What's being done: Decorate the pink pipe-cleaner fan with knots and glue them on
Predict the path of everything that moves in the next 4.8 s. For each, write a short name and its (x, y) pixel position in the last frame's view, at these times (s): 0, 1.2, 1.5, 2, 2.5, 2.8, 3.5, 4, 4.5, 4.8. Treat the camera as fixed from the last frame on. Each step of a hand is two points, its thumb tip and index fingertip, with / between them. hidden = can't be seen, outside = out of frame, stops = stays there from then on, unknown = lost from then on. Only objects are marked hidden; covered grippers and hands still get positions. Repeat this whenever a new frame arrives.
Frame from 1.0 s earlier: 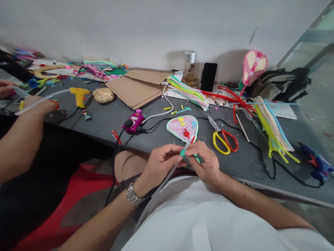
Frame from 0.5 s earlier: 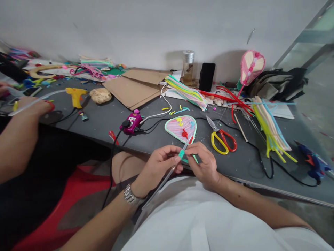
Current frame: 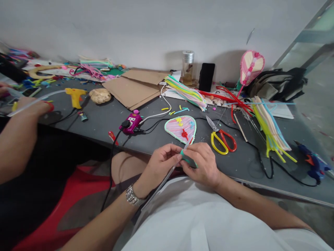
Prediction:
teal pipe cleaner: (184, 155) (185, 154) (187, 149) (187, 155) (187, 155) (191, 153) (187, 151) (188, 151) (188, 152) (189, 156)
translucent glue stick: (171, 172) (177, 169) (174, 164) (170, 161) (171, 161) (172, 161) (173, 158) (174, 159) (176, 159) (178, 160)
left hand: (185, 155)/(183, 154) (188, 156)/(184, 155) (187, 153)/(186, 149) (184, 158)/(184, 159) (183, 158)/(183, 163) (187, 156)/(188, 162) (187, 153)/(188, 149) (185, 153)/(189, 150) (187, 153)/(191, 151) (195, 158)/(194, 157)
right hand: (183, 160)/(182, 155) (187, 160)/(183, 160) (190, 153)/(191, 150) (189, 155)/(191, 155) (189, 157)/(191, 157) (192, 155)/(194, 156) (190, 153)/(190, 151) (192, 152)/(192, 153) (188, 156)/(189, 154) (191, 159)/(191, 159)

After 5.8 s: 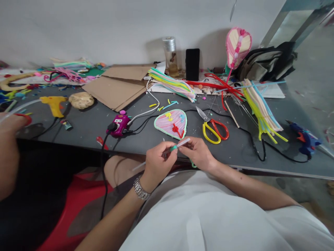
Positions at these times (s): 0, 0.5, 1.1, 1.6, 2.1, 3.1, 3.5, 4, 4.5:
teal pipe cleaner: (174, 148) (176, 150) (174, 149) (174, 147) (177, 144) (187, 151) (204, 133) (208, 125) (195, 136)
translucent glue stick: (162, 154) (162, 152) (162, 153) (163, 157) (169, 156) (171, 160) (156, 135) (176, 99) (172, 98)
left hand: (174, 150)/(176, 149) (172, 149)/(177, 147) (174, 149)/(178, 147) (175, 147)/(177, 148) (178, 147)/(177, 147) (173, 162)/(168, 162) (157, 134)/(159, 135) (178, 102)/(181, 98) (194, 138)/(194, 135)
right hand: (176, 149)/(178, 149) (176, 149)/(178, 150) (175, 152)/(178, 154) (178, 149)/(177, 155) (181, 145)/(181, 151) (178, 158)/(181, 155) (196, 136)/(198, 132) (200, 127)/(201, 124) (194, 141)/(188, 121)

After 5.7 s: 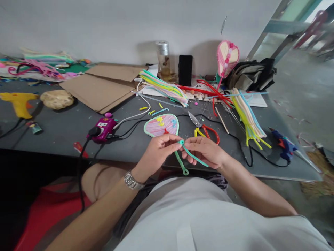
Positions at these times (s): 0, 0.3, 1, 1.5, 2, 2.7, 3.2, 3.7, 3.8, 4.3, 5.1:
teal pipe cleaner: (183, 145) (179, 145) (179, 144) (178, 145) (176, 146) (176, 147) (175, 151) (179, 151) (179, 153) (176, 155) (174, 153)
left hand: (183, 145)/(185, 144) (178, 146)/(180, 143) (178, 146)/(178, 143) (178, 143)/(177, 144) (176, 145)/(175, 148) (177, 148)/(177, 148) (177, 154)/(175, 151) (181, 156)/(176, 153) (180, 157)/(176, 155) (174, 157)/(174, 159) (171, 150)/(172, 154)
right hand: (182, 145)/(184, 151) (179, 148)/(181, 148) (180, 147)/(182, 146) (179, 144)/(178, 146) (172, 149)/(178, 150) (176, 147)/(176, 149) (178, 150)/(179, 151) (183, 153)/(184, 150) (183, 154)/(184, 151) (180, 152)/(179, 153) (176, 154)/(177, 155)

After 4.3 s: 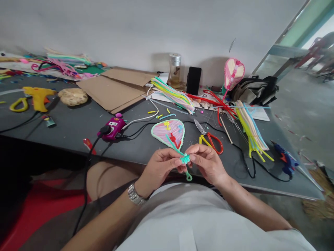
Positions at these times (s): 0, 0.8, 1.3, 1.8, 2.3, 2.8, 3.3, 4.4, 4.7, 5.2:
left hand: (184, 161)/(182, 163) (180, 154)/(180, 157) (184, 155)/(181, 161) (186, 156)/(181, 163) (184, 157)/(181, 163) (185, 156)/(180, 162) (185, 160)/(183, 164) (182, 158)/(179, 161) (182, 159)/(179, 161) (178, 158)/(175, 158)
right hand: (190, 156)/(188, 157) (186, 157)/(185, 159) (188, 156)/(185, 159) (185, 158)/(188, 160) (186, 157)/(186, 159) (185, 157)/(186, 158) (182, 158)/(184, 159) stops

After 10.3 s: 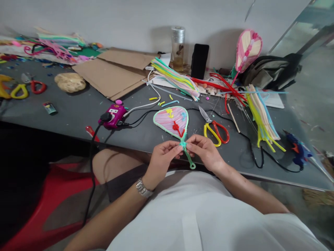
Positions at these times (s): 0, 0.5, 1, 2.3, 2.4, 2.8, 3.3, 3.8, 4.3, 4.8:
teal pipe cleaner: (183, 144) (182, 143) (183, 142) (183, 147) (183, 147) (183, 149) (183, 151) (182, 153) (181, 151) (181, 148)
left hand: (185, 147)/(183, 148) (184, 146)/(183, 148) (185, 148)/(183, 148) (183, 150)/(183, 146) (184, 150)/(184, 147) (186, 153)/(183, 149) (187, 155)/(183, 155) (186, 156)/(182, 156) (184, 153)/(180, 154) (185, 152)/(183, 157)
right hand: (185, 144)/(187, 147) (185, 149)/(182, 143) (188, 145)/(186, 144) (187, 147)/(185, 148) (188, 147)/(186, 149) (186, 149)/(186, 151) (186, 151)/(188, 153) (185, 153)/(186, 156) (183, 152)/(186, 152) (184, 150)/(186, 151)

